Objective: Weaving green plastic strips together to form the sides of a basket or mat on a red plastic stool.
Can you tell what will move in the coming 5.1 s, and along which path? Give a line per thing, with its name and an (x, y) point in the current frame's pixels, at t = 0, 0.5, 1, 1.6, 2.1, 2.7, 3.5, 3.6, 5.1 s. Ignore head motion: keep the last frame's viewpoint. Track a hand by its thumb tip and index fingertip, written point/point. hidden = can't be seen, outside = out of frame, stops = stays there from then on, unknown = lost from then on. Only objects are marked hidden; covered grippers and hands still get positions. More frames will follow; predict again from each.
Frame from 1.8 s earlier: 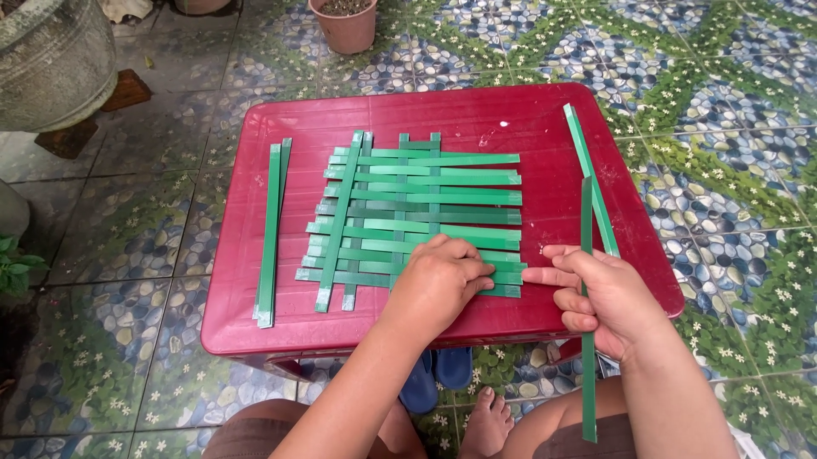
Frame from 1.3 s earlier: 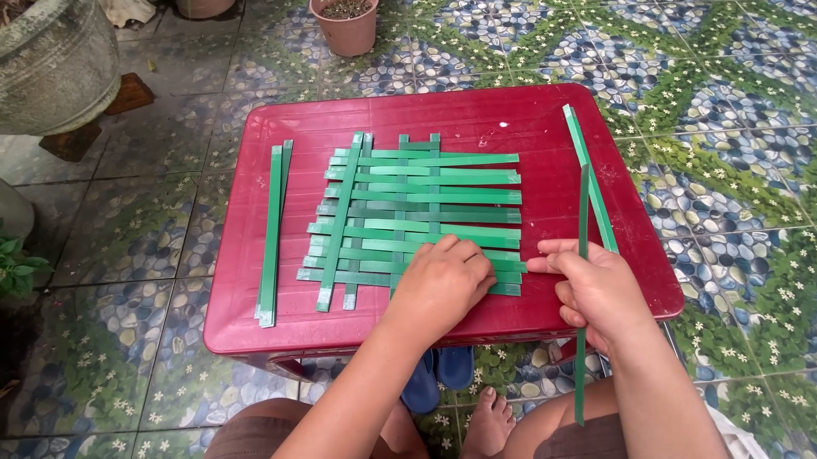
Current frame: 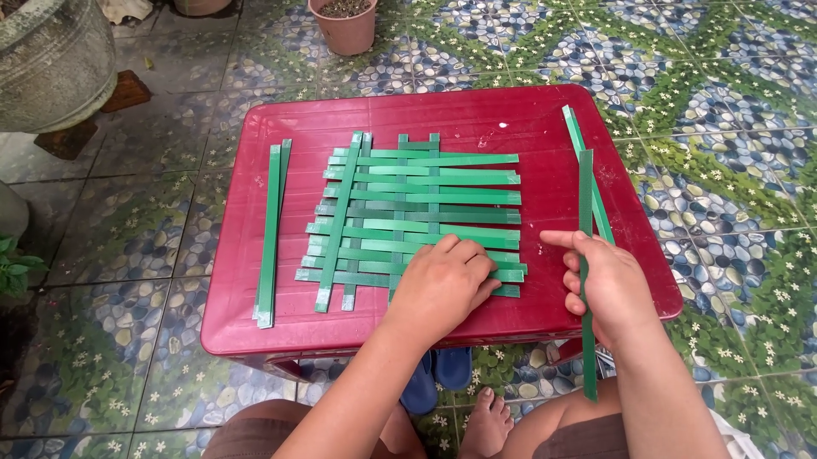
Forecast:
dark green plastic strip: (586, 273) (556, 254) (522, 267) (524, 265) (524, 268) (522, 269) (521, 269) (521, 268) (513, 265)
left hand: (490, 284)/(484, 273) (490, 283)/(487, 270) (490, 286)/(486, 273) (505, 302)/(498, 270) (502, 296)/(509, 280) (502, 296)/(508, 278) (495, 298)/(503, 277) stops
right hand: (578, 236)/(547, 236) (572, 219)/(540, 229) (539, 244)/(568, 215) (525, 267)/(523, 254) (538, 270)/(520, 263) (531, 262)/(516, 252) (531, 259)/(518, 252) (532, 259)/(519, 251) (536, 260)/(517, 237)

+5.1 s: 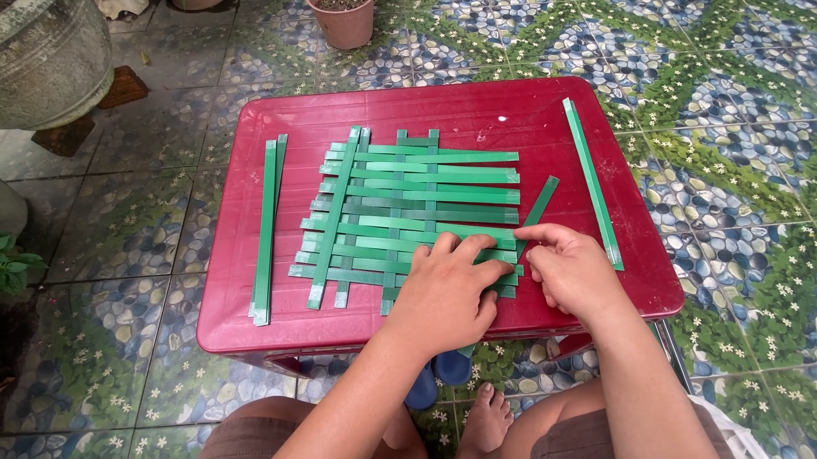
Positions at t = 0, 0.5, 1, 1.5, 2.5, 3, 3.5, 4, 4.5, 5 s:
left hand: (489, 297)/(502, 274) (490, 296)/(503, 274) (489, 295)/(502, 273) (492, 295)/(504, 271) (502, 301)/(506, 270) (501, 300)/(505, 268) (500, 300)/(504, 269) (501, 299)/(503, 268) (504, 305)/(508, 273) (507, 308)/(509, 274)
right hand: (537, 257)/(518, 234) (544, 260)/(522, 245) (541, 262)/(521, 238) (538, 261)/(522, 237) (523, 250)/(517, 232) (533, 249)/(520, 233) (549, 248)/(535, 233) (523, 250)/(517, 233) (512, 251)/(515, 233) (510, 255)/(517, 235)

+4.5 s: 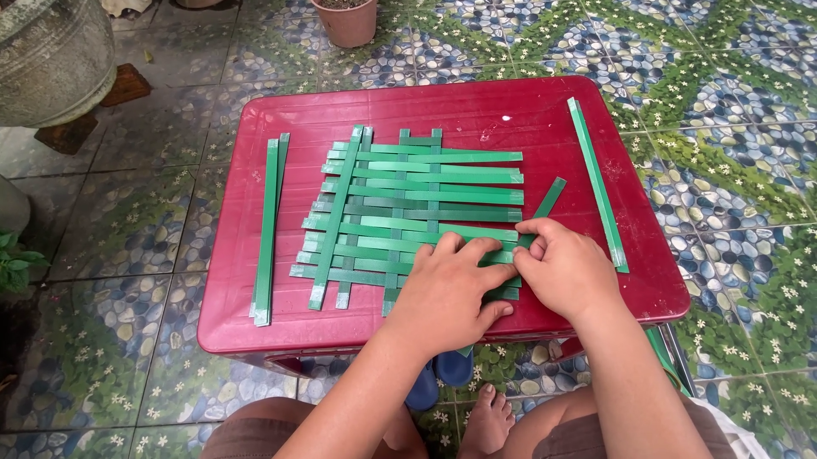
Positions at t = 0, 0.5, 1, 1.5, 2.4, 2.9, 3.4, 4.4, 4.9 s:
left hand: (508, 306)/(512, 274) (511, 309)/(513, 275) (514, 313)/(509, 273) (510, 295)/(502, 250) (484, 222)/(486, 225) (484, 218)/(495, 231) (491, 213)/(493, 211) (488, 212)/(486, 206) (486, 211)/(484, 200)

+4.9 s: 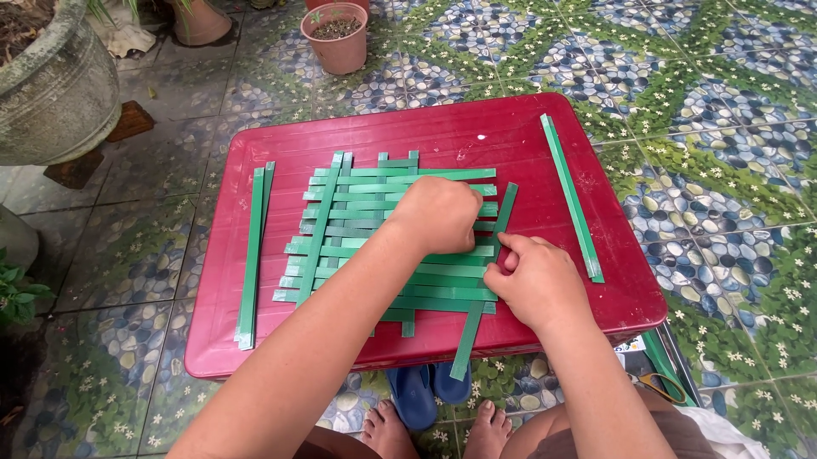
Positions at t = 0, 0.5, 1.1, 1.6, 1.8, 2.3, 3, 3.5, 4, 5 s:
left hand: (461, 228)/(458, 218) (459, 228)/(460, 218) (465, 229)/(463, 222) (466, 229)/(464, 223) (471, 219)/(474, 213) (462, 210)/(470, 218) (470, 208)/(467, 207) (472, 206)/(471, 196) (470, 204)/(470, 196) (462, 207)/(459, 202)

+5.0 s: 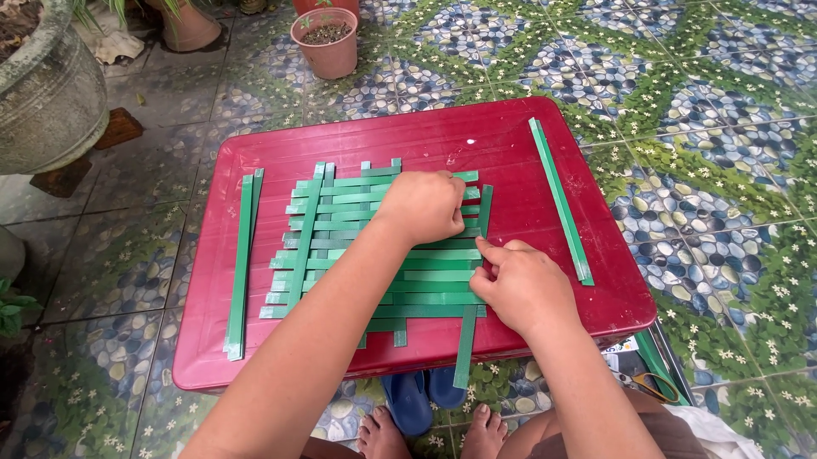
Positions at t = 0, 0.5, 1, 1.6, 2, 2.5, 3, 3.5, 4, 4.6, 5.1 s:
left hand: (451, 212)/(448, 207) (456, 212)/(449, 210) (454, 213)/(449, 202) (456, 212)/(451, 207) (459, 215)/(451, 209) (459, 215)/(450, 204) (458, 217)/(455, 205) (465, 217)/(459, 203) (451, 199)/(454, 193) (455, 201)/(456, 192) (478, 219)/(459, 189)
right hand: (481, 272)/(480, 243) (479, 271)/(480, 243) (481, 270)/(480, 242) (481, 272)/(483, 242) (481, 272)/(480, 247) (482, 270)/(479, 246) (483, 271)/(480, 247) (481, 271)/(480, 247) (496, 243)/(494, 226) (491, 193)/(488, 178) (486, 189)/(486, 181)

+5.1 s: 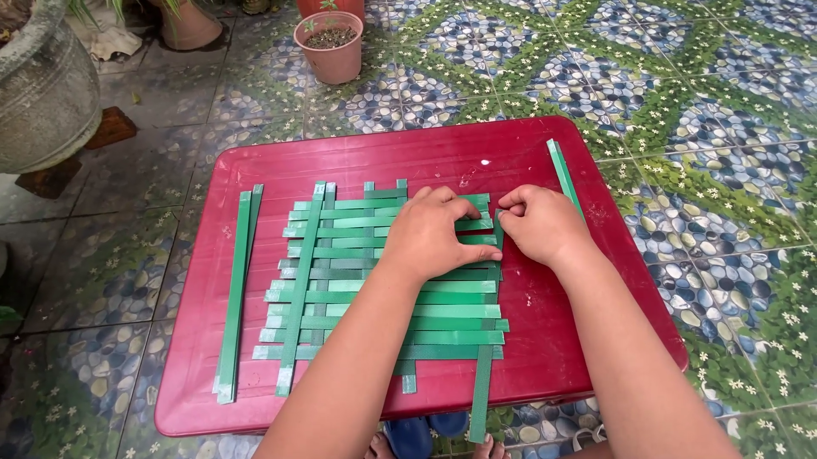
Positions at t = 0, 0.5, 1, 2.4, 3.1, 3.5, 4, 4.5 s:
left hand: (497, 254)/(475, 218) (499, 257)/(484, 222) (500, 258)/(484, 220) (495, 249)/(486, 221) (477, 232)/(481, 218) (470, 229)/(478, 225) stops
right hand: (503, 217)/(502, 207) (502, 220)/(501, 211) (504, 249)/(519, 214) (475, 428)/(483, 390) (511, 231)/(509, 197) (482, 263)/(493, 190) stops

